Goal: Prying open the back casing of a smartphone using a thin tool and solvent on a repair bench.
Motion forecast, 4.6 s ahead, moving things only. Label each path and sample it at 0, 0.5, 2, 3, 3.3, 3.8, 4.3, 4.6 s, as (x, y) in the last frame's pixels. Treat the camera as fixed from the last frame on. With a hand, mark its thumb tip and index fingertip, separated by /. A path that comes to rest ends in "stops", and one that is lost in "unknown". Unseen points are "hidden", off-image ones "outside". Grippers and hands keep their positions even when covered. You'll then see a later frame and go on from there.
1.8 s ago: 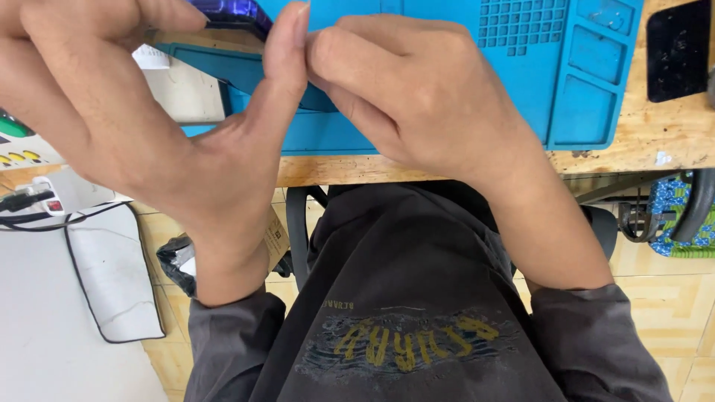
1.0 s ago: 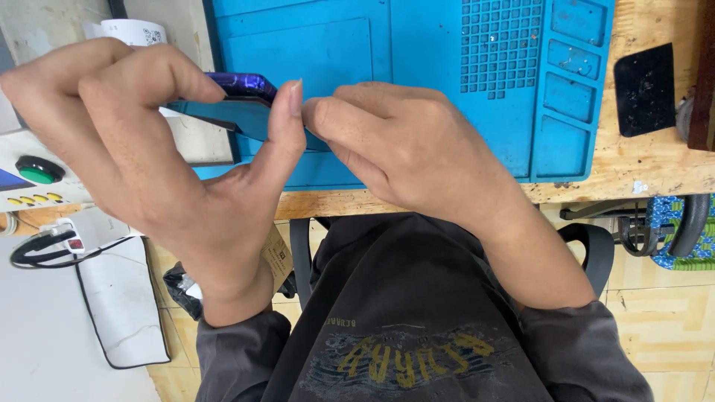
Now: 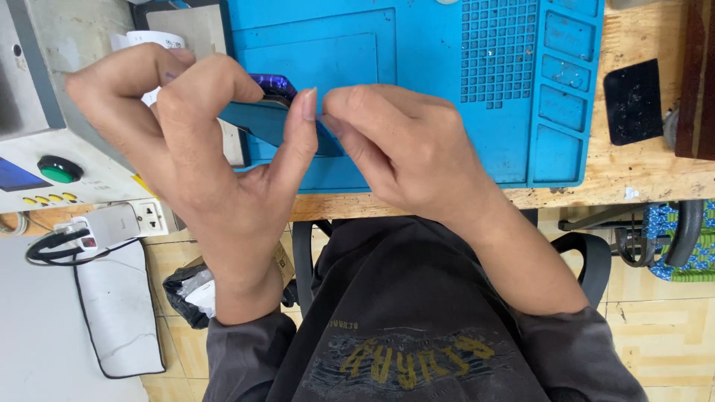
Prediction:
purple smartphone: (266, 108) (265, 109) (257, 116) (249, 117) (247, 121) (251, 130) (220, 144) (203, 130)
thin translucent purple pry tool: (321, 118) (320, 125) hidden hidden hidden hidden hidden (255, 134)
left hand: (286, 76)/(244, 84) (289, 73)/(243, 80) (278, 83)/(225, 88) (268, 82)/(212, 94) (273, 88)/(216, 90) (280, 102)/(221, 94) (233, 73)/(160, 76) (169, 36)/(88, 27)
right hand: (332, 118)/(330, 127) (333, 130)/(336, 140) (325, 132)/(334, 148) (319, 131)/(342, 147) (317, 138)/(347, 152) (316, 146)/(342, 157) (321, 142)/(326, 118) outside

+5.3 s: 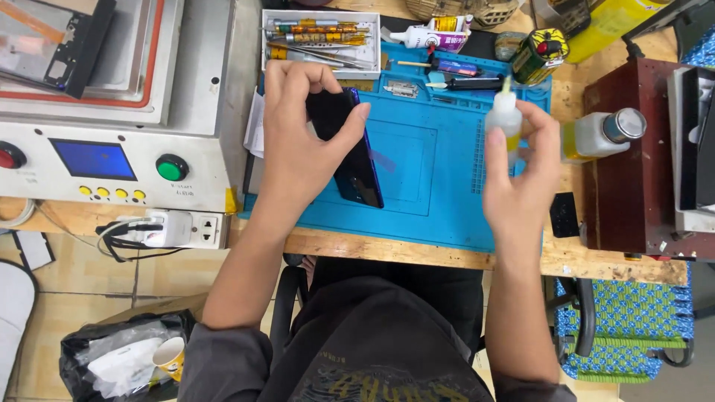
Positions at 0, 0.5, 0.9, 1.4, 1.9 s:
purple smartphone: (350, 151) (350, 147) (348, 146) (369, 152) (418, 166)
small needle-tip solvent bottle: (503, 125) (418, 212) (411, 207) (527, 154) (518, 149)
thin translucent purple pry tool: (383, 162) (386, 159) (386, 158) (406, 172) (453, 192)
left hand: (363, 106)/(334, 96) (366, 104)/(337, 92) (366, 107)/(337, 94) (390, 124)/(364, 110) (437, 154)/(422, 147)
right hand: (489, 132)/(513, 114) (400, 214)/(415, 178) (394, 208)/(408, 176) (499, 163)/(539, 144) (498, 180)/(527, 168)

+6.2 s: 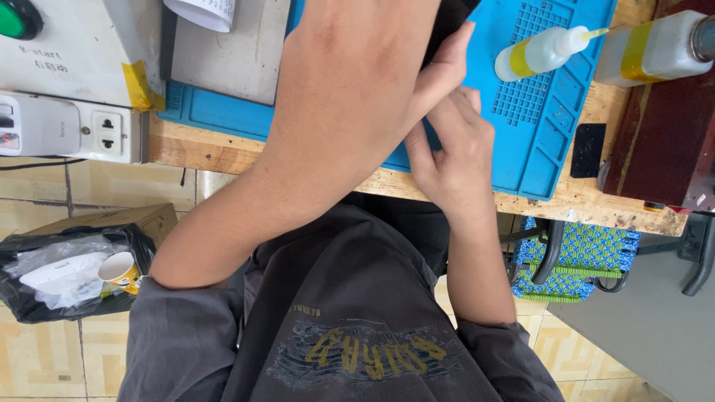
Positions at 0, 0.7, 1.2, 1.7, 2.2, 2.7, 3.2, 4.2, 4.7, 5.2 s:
purple smartphone: (449, 28) (434, 33) (430, 32) (426, 36) (417, 36) (415, 33) (414, 30) (370, 42) (378, 48) (436, 88)
right hand: (414, 108)/(407, 107) (410, 112)/(407, 116) (405, 114)/(400, 117) (399, 120)/(397, 124) (396, 127)/(415, 133) (396, 130)/(408, 135) (411, 133)/(419, 141) (558, 121)/(575, 102) (504, 65)/(600, 12) (457, 157)/(459, 44)

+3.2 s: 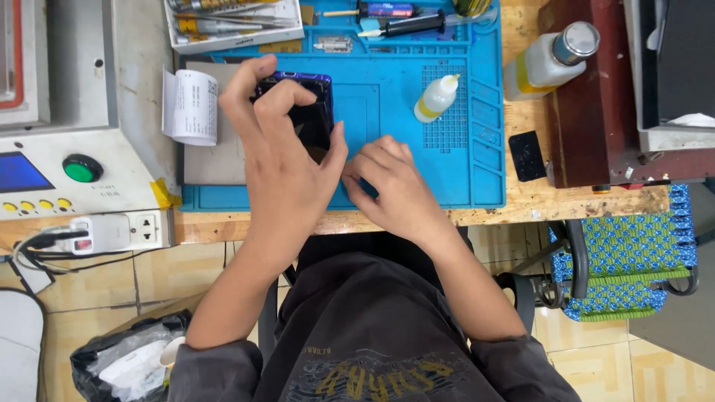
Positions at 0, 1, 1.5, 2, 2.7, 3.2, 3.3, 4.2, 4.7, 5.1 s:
purple smartphone: (309, 117) (271, 134) (278, 136) (305, 150) (335, 159) (335, 157) (334, 155) (329, 154) (291, 155) (324, 180)
left hand: (332, 122)/(304, 102) (283, 117)/(210, 67) (289, 118)/(231, 69) (323, 155)/(291, 98) (329, 206)/(287, 117) (323, 197)/(295, 121) (321, 195)/(290, 120) (318, 194)/(278, 115) (333, 188)/(259, 107) (361, 194)/(337, 148)
right hand: (346, 179)/(353, 183) (438, 144)/(436, 130) (399, 117)/(446, 67) (346, 187)/(337, 118) (326, 216)/(331, 136) (327, 215)/(336, 123) (326, 212)/(333, 122) (324, 209)/(329, 126) (326, 199)/(300, 128) (361, 202)/(344, 138)

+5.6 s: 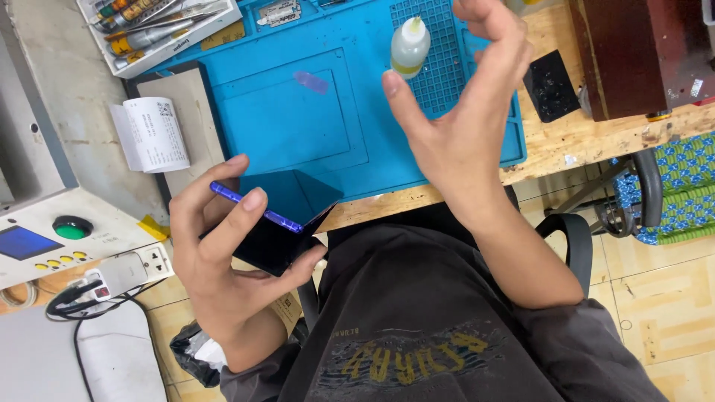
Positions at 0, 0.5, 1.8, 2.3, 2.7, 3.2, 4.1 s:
purple smartphone: (271, 229) (273, 226) (274, 233) (272, 232) (267, 230) (262, 242) (289, 248)
small needle-tip solvent bottle: (410, 47) (408, 48) (392, 232) (379, 226) (384, 225) (392, 48) (337, 103)
left hand: (321, 236)/(261, 195) (313, 238)/(263, 191) (308, 250)/(264, 198) (309, 248)/(265, 200) (310, 249)/(261, 194) (302, 244)/(228, 206) (310, 281)/(103, 285)
right hand: (398, 71)/(466, 19) (383, 65)/(404, 26) (378, 247)/(368, 202) (365, 241)/(358, 196) (375, 243)/(366, 195) (383, 79)/(403, 24) (314, 275)/(276, 188)

